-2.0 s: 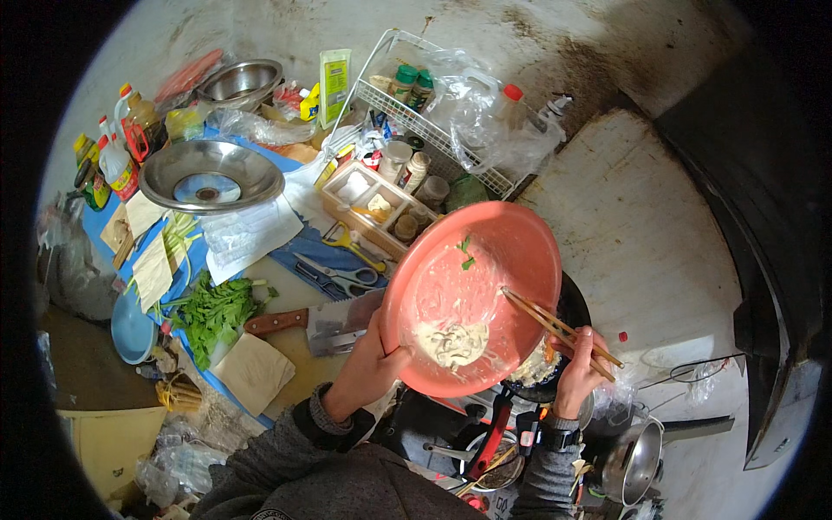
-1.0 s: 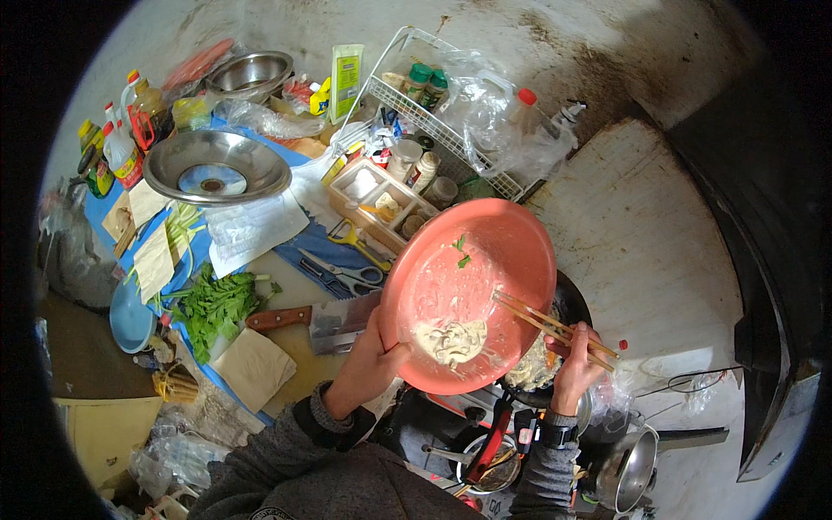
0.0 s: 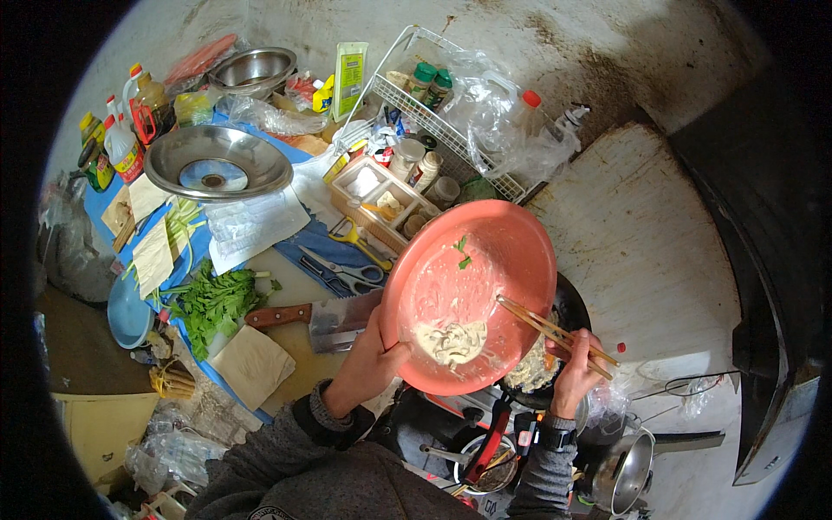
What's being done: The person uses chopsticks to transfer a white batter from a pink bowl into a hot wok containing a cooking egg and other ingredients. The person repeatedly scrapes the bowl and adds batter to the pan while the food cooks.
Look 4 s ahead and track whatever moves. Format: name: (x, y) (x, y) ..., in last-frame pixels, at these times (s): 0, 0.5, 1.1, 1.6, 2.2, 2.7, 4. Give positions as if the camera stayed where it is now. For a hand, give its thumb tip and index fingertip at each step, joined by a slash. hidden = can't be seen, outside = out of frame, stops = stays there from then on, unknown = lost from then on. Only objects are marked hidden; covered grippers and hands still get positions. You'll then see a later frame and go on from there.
pink plastic bowl: (469, 296) (417, 254) (433, 263) (454, 275) (438, 270) (420, 260) (448, 274)
wooden chopsticks: (556, 333) (578, 312) (583, 331) (522, 340) (562, 334) (560, 313) (522, 337)
left hand: (406, 345)/(398, 299) (363, 315)/(357, 280) (378, 322)/(370, 286) (395, 334)/(386, 289) (389, 330)/(380, 296) (373, 321)/(366, 289) (394, 333)/(386, 290)
right hand: (586, 331)/(576, 332) (606, 314)/(597, 313) (616, 336)/(606, 335) (549, 329)/(538, 332) (601, 335)/(589, 335) (574, 305)/(568, 307) (553, 327)/(541, 330)

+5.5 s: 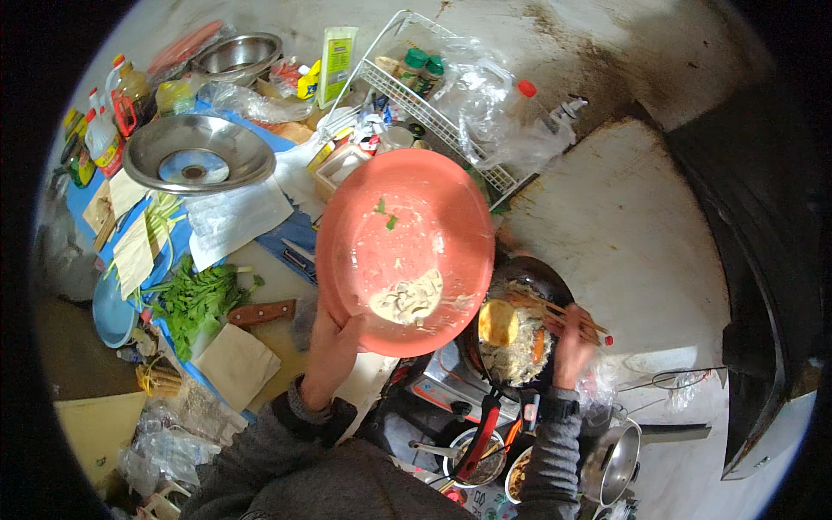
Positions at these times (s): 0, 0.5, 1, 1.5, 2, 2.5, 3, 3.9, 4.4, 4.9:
pink plastic bowl: (404, 252) (435, 266) (437, 268) (441, 273) (444, 274) (445, 276) (444, 278) (404, 253) (434, 271) (448, 283)
wooden chopsticks: (559, 315) (509, 330) (514, 330) (509, 330) (506, 328) (515, 336) (506, 338) (550, 310) (507, 338) (486, 336)
left hand: (360, 319)/(351, 283) (379, 328)/(371, 286) (383, 328)/(371, 284) (383, 332)/(374, 288) (387, 334)/(378, 287) (387, 333)/(376, 290) (389, 332)/(378, 289) (357, 318)/(348, 284) (381, 330)/(371, 290) (388, 338)/(383, 296)
right hand: (575, 307)/(567, 308) (539, 317)/(527, 322) (553, 321)/(539, 324) (548, 320)/(535, 323) (544, 320)/(532, 319) (554, 329)/(543, 331) (526, 330)/(519, 332) (558, 303)/(555, 302) (544, 332)/(532, 333) (516, 326)/(506, 328)

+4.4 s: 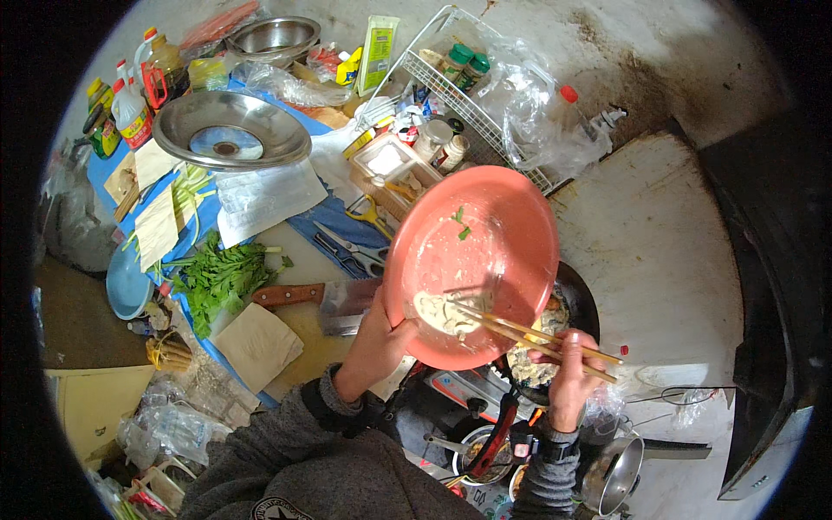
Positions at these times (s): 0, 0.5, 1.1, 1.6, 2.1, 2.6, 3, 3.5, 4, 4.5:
pink plastic bowl: (471, 266) (484, 279) (488, 286) (470, 269) (426, 232) (451, 248) (475, 264) (486, 278) (487, 281) (480, 273)
wooden chopsticks: (536, 338) (515, 334) (515, 332) (576, 334) (576, 318) (595, 331) (542, 339) (515, 336) (516, 334) (564, 334)
left hand: (414, 321)/(405, 280) (420, 330)/(418, 287) (426, 332)/(421, 291) (411, 322)/(404, 283) (373, 293)/(369, 268) (398, 308)/(394, 276) (414, 324)/(408, 278) (424, 326)/(418, 281) (425, 330)/(418, 284) (414, 326)/(411, 283)
right hand: (572, 335)/(560, 335) (545, 327)/(534, 328) (546, 326)/(533, 328) (617, 342)/(604, 341) (584, 309)/(579, 308) (624, 333)/(612, 332) (579, 335)/(567, 334) (537, 330)/(530, 329) (536, 328)/(530, 327) (600, 333)/(588, 333)

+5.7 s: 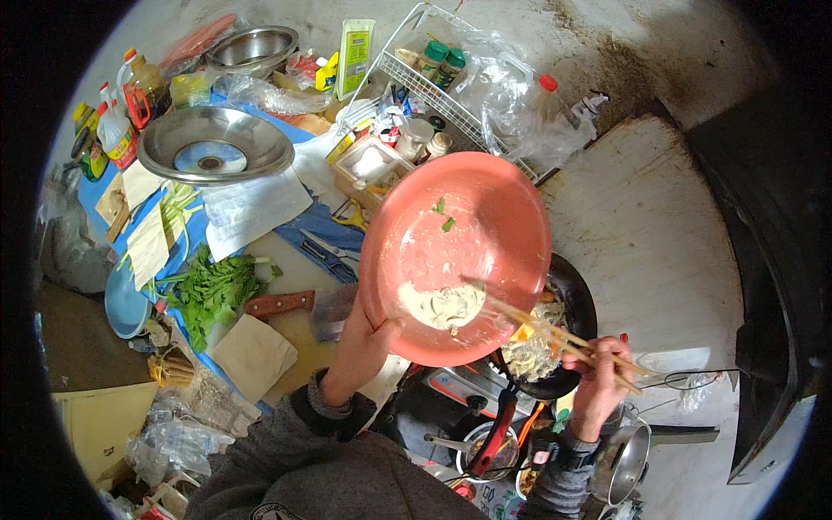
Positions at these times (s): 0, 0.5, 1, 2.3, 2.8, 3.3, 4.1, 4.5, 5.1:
pink plastic bowl: (455, 259) (475, 279) (471, 278) (452, 267) (425, 247) (424, 245) (449, 267) (466, 320) (392, 296)
wooden chopsticks: (569, 342) (521, 351) (553, 365) (575, 377) (590, 338) (582, 321) (592, 377) (472, 390) (399, 354)
left hand: (398, 319)/(394, 283) (411, 335)/(402, 289) (409, 334)/(399, 288) (394, 327)/(389, 291) (374, 309)/(370, 282) (373, 309)/(371, 283) (392, 327)/(391, 294) (392, 347)/(399, 332) (312, 340)/(318, 321)
right hand: (604, 343)/(599, 341) (551, 344)/(545, 345) (591, 367)/(579, 368) (611, 375)/(600, 374) (602, 329)/(596, 330) (593, 311)/(589, 313) (615, 388)/(606, 383) (463, 427)/(480, 391) (449, 479)/(473, 461)

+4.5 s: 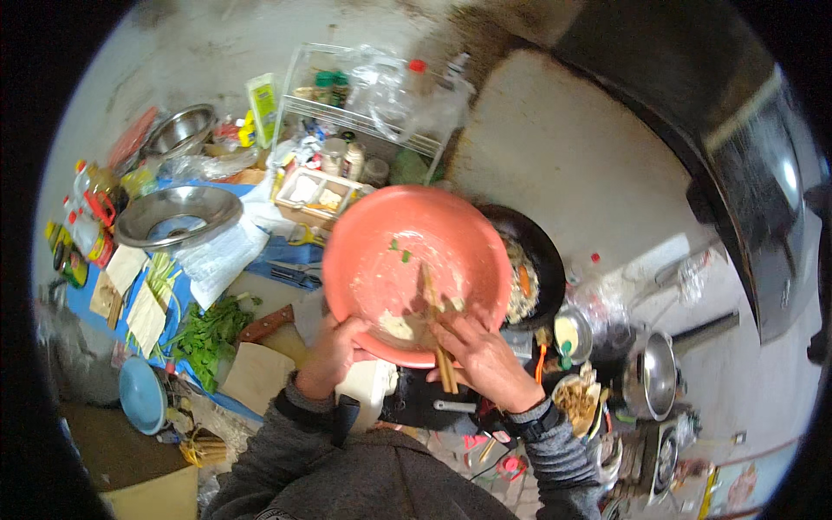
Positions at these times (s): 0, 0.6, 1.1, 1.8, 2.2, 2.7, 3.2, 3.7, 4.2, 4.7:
pink plastic bowl: (416, 276) (347, 276) (301, 315) (276, 327) (280, 316) (285, 313) (287, 313) (301, 310) (307, 312) (322, 310)
wooden chopsticks: (438, 328) (373, 326) (340, 354) (324, 361) (328, 350) (334, 347) (334, 347) (345, 348) (350, 349) (363, 351)
darker wooden chopsticks: (504, 420) (504, 420) (582, 385) (493, 301) (501, 288) (560, 291) (576, 302) (604, 310) (600, 310) (596, 308)
round golden fried patty: (478, 270) (478, 270) (478, 270) (478, 270) (485, 266) (505, 279) (517, 288) (557, 294) stops
left hand: (361, 318)/(366, 307) (294, 333)/(296, 318) (270, 384)/(274, 371) (262, 401)/(264, 386) (264, 392)/(265, 376) (270, 385)/(271, 369) (271, 383)/(272, 369) (279, 379)/(282, 366) (286, 381)/(287, 365) (296, 378)/(295, 362)
right hand: (447, 366)/(443, 324) (484, 448)/(498, 421) (584, 397)/(583, 393) (492, 315)/(491, 307) (519, 305)/(517, 298) (579, 291)/(573, 290) (599, 302)/(590, 301) (616, 309)/(608, 306) (608, 306)/(602, 304) (606, 304)/(600, 303)

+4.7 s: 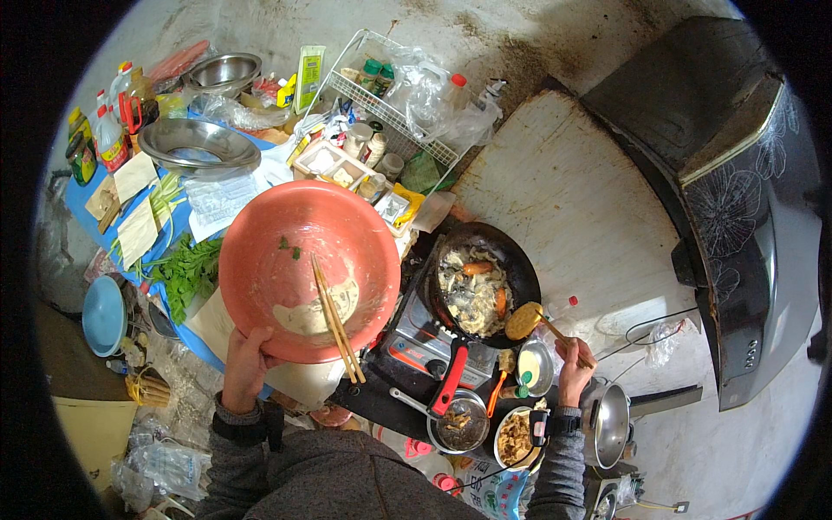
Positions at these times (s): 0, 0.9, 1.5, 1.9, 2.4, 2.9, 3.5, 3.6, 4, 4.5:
darker wooden chopsticks: (564, 341) (556, 334) (529, 332) (527, 353) (528, 352) (541, 353) (523, 348) stops
round golden fried patty: (524, 320) (513, 318) (507, 319) (506, 334) (511, 329) (515, 322) (505, 318) stops
right hand: (574, 340)/(569, 338) (563, 332)/(559, 330) (543, 329)/(539, 327) (538, 363)/(533, 361) (540, 362)/(534, 358) (559, 368)/(550, 362) (548, 368)/(539, 359) stops

